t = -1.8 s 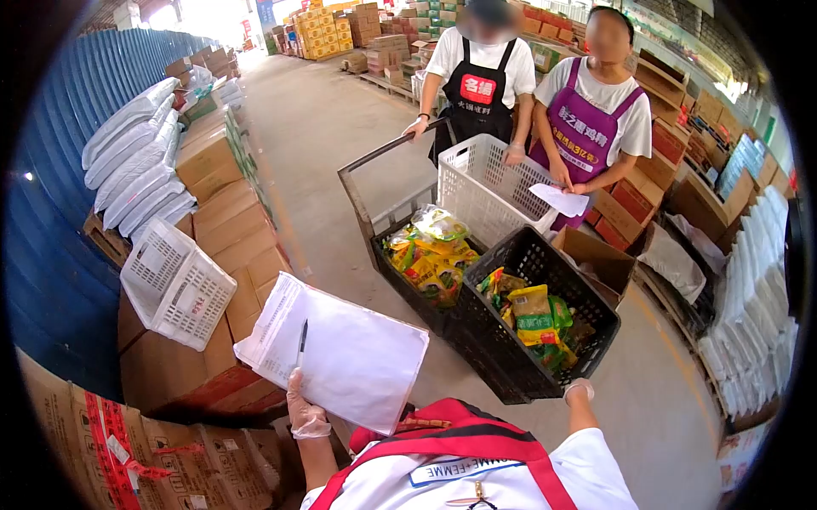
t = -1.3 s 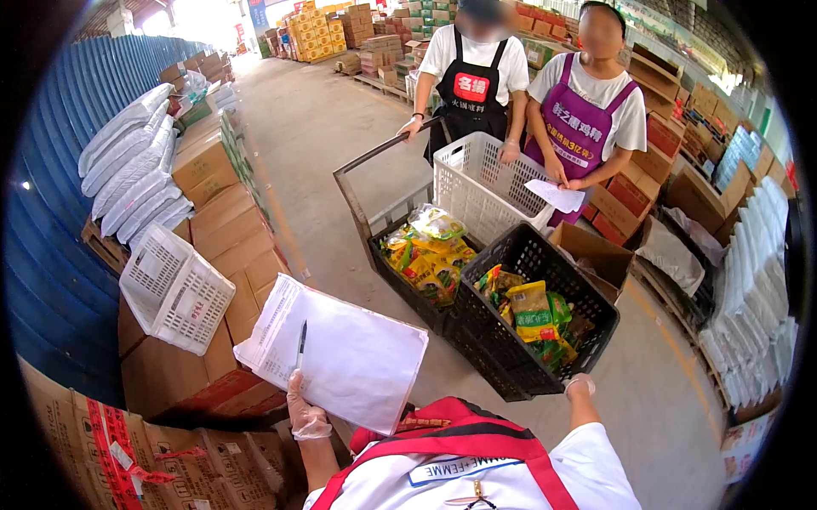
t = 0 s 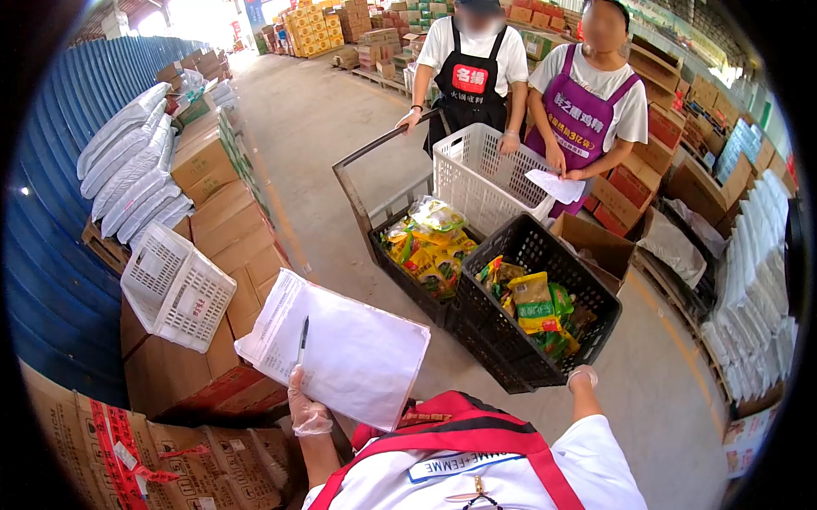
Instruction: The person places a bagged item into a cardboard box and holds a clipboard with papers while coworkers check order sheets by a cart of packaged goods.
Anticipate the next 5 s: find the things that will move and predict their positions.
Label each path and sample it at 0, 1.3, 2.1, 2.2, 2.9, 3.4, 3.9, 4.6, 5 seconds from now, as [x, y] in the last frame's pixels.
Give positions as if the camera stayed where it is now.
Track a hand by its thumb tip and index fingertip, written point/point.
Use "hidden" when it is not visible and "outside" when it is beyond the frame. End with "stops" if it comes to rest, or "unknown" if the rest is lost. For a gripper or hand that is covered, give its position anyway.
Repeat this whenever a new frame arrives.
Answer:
clipboard with papers and pen: [336, 349] [336, 353] [337, 357] [336, 356] [346, 347] [346, 354] [361, 362] [404, 360] [421, 367]
left hand: [300, 368]/[302, 358] [302, 372]/[303, 363] [303, 376]/[305, 366] [302, 376]/[306, 366] [309, 363]/[319, 355] [306, 373]/[315, 365] [322, 377]/[329, 369] [360, 383]/[372, 375] [390, 391]/[387, 379]
right hand: [575, 383]/[576, 380] [576, 380]/[577, 378] [575, 375]/[578, 377] [574, 374]/[577, 377] [583, 396]/[576, 396] [577, 382]/[574, 385] [579, 402]/[582, 396] [585, 376]/[586, 352] [585, 357]/[581, 357]

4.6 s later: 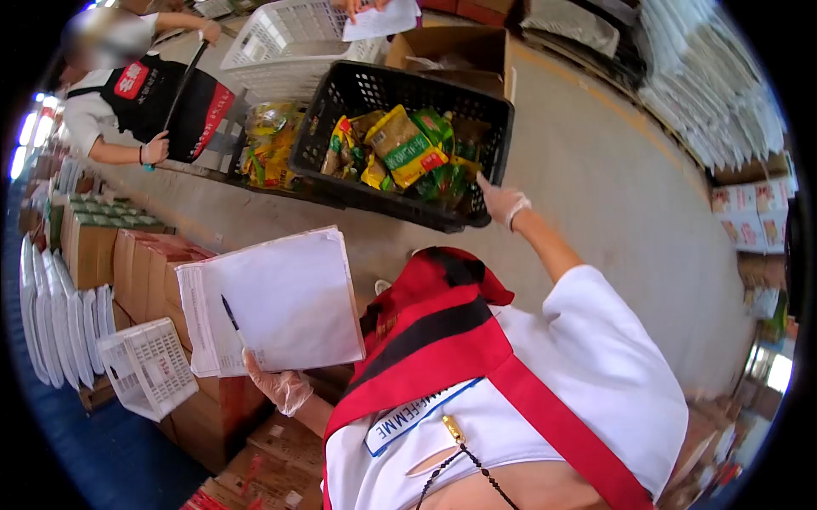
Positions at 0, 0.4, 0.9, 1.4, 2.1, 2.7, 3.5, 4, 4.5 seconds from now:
left hand: [245, 355]/[255, 337] [259, 353]/[261, 338] [259, 367]/[260, 351] [246, 356]/[247, 342] [250, 359]/[253, 345] [253, 356]/[254, 340] [246, 350]/[248, 334] stops
right hand: [497, 203]/[483, 173] [482, 182]/[480, 182] [473, 184]/[468, 172] [467, 196]/[463, 182] stops

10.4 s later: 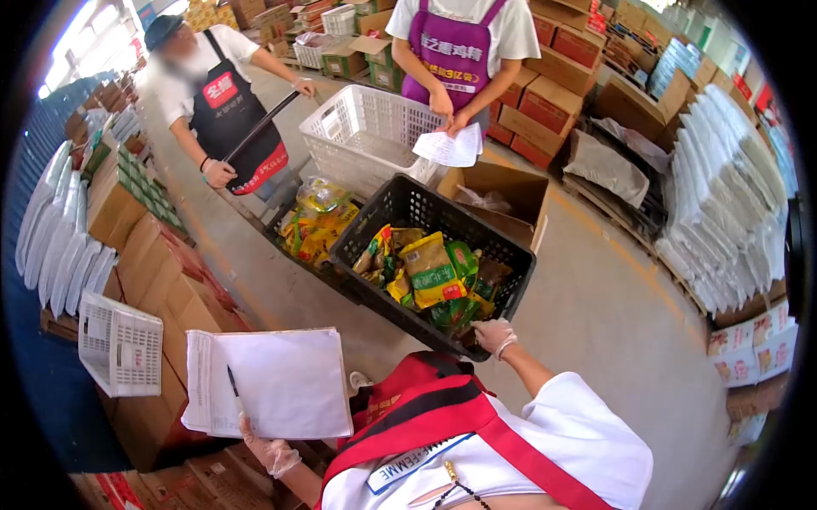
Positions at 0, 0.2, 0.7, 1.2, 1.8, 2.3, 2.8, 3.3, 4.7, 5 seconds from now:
clipboard with papers and pen: [267, 384] [274, 367] [270, 381] stops

